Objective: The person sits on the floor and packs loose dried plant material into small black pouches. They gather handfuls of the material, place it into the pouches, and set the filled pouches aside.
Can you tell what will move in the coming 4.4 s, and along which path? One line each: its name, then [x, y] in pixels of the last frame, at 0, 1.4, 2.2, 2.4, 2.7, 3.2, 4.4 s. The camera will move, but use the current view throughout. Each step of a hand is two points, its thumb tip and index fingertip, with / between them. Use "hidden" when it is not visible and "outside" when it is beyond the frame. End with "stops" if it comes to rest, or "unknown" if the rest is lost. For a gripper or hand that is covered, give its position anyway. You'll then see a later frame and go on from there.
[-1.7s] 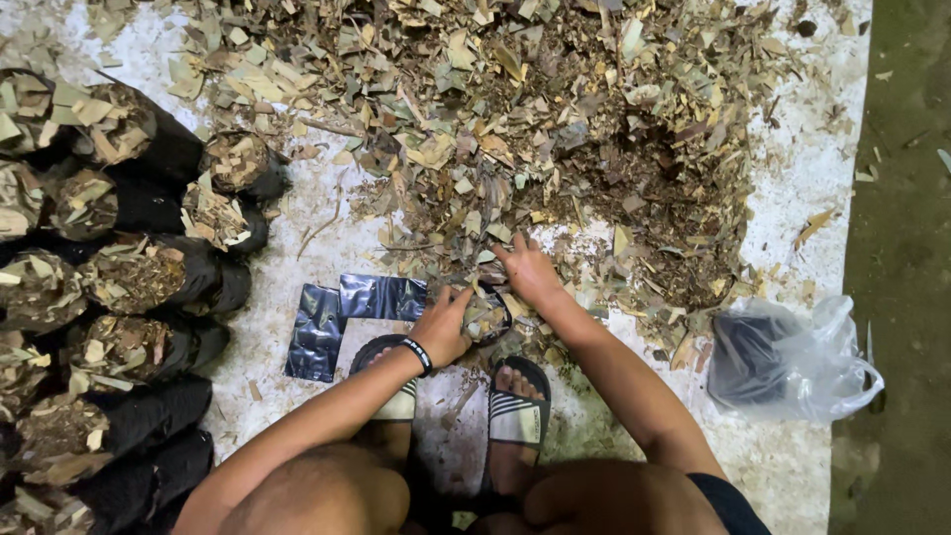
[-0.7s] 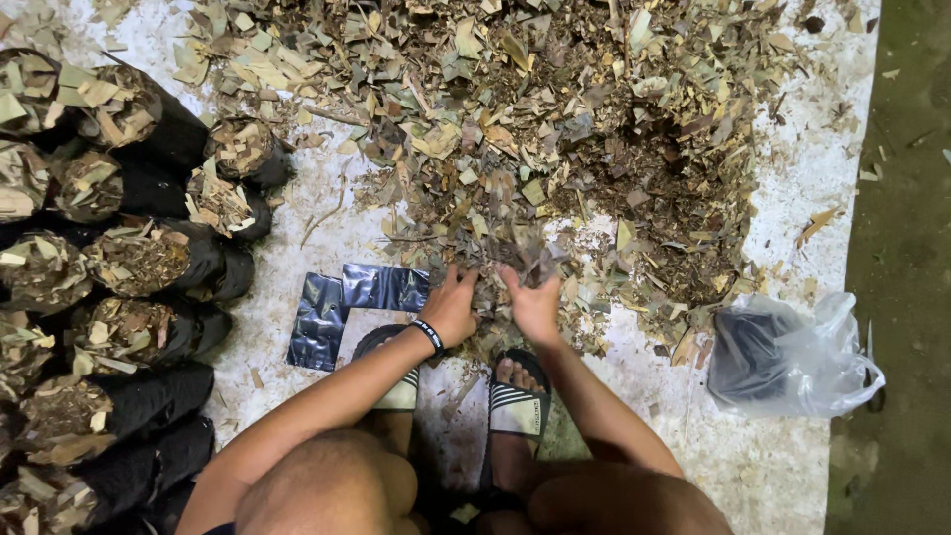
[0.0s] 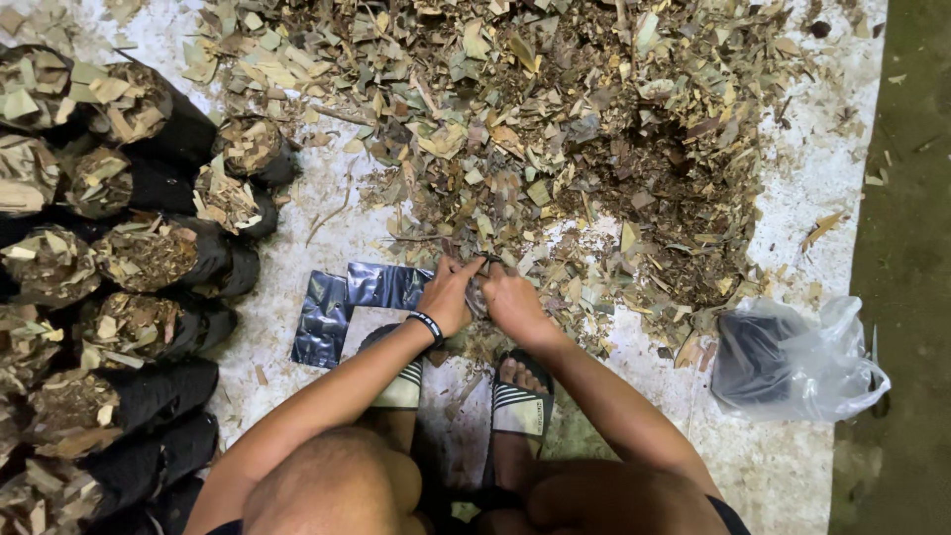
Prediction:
left hand: [462, 307]/[482, 255] [457, 305]/[486, 255] [464, 303]/[483, 251] [463, 306]/[482, 251] [458, 300]/[493, 257] [460, 294]/[478, 260] [455, 275]/[452, 271]
right hand: [500, 294]/[493, 285] [495, 303]/[485, 277] [483, 308]/[485, 305] [479, 296]/[478, 295] [498, 313]/[475, 280] [484, 316]/[482, 315] [476, 320]/[462, 282]

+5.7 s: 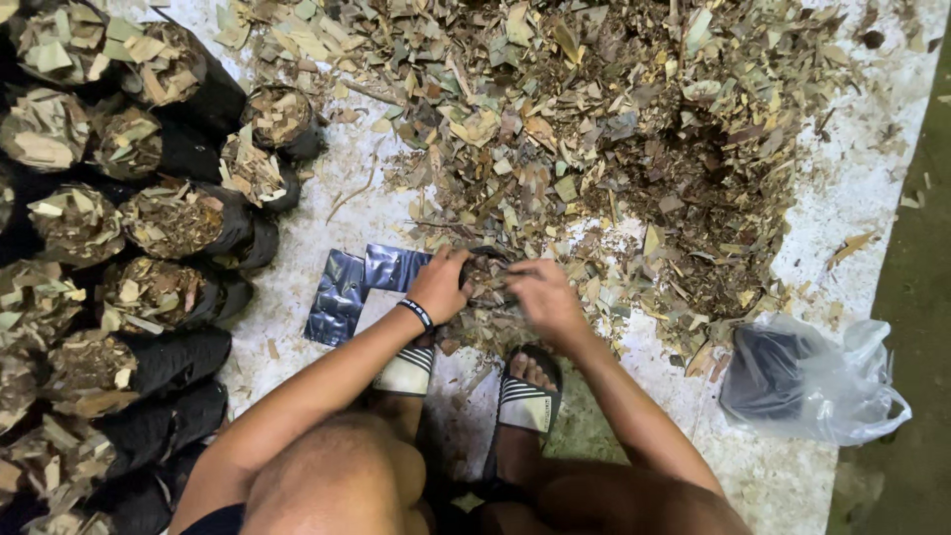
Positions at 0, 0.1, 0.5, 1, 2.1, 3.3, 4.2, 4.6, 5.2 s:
handful of dried leaves: hidden hidden [577, 279] [527, 242] [508, 251] [495, 257] [491, 277] [495, 282] [491, 271]
left hand: [466, 283]/[466, 254] [465, 285]/[467, 250] [462, 279]/[474, 250] [465, 275]/[481, 243] [475, 283]/[482, 260] [474, 280]/[487, 249] [475, 284]/[491, 245] [465, 273]/[493, 250] [466, 276]/[495, 253]
right hand: [524, 281]/[510, 283] [564, 254]/[558, 251] [553, 319]/[618, 251] [540, 293]/[518, 251] [512, 299]/[497, 254] [510, 303]/[499, 259] [504, 318]/[500, 285] [519, 292]/[494, 269] [495, 299]/[492, 294]

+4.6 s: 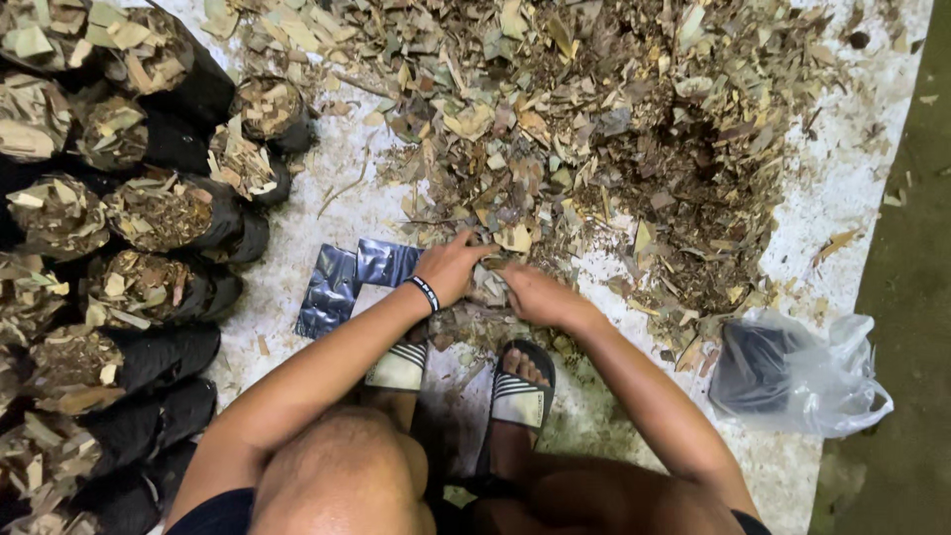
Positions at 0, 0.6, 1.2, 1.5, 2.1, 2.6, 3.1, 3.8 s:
left hand: [461, 275]/[488, 252] [461, 278]/[490, 255] [467, 283]/[456, 270] [466, 277]/[454, 266] [462, 271]/[456, 270] [459, 262]/[454, 254] [464, 277]/[450, 281] [464, 273]/[458, 273]
right hand: [514, 294]/[489, 270] [490, 301]/[486, 296] [491, 299]/[489, 255] [518, 287]/[503, 261] [503, 289]/[469, 276] [486, 284]/[487, 282] [495, 280]/[489, 262] [487, 321]/[473, 269]

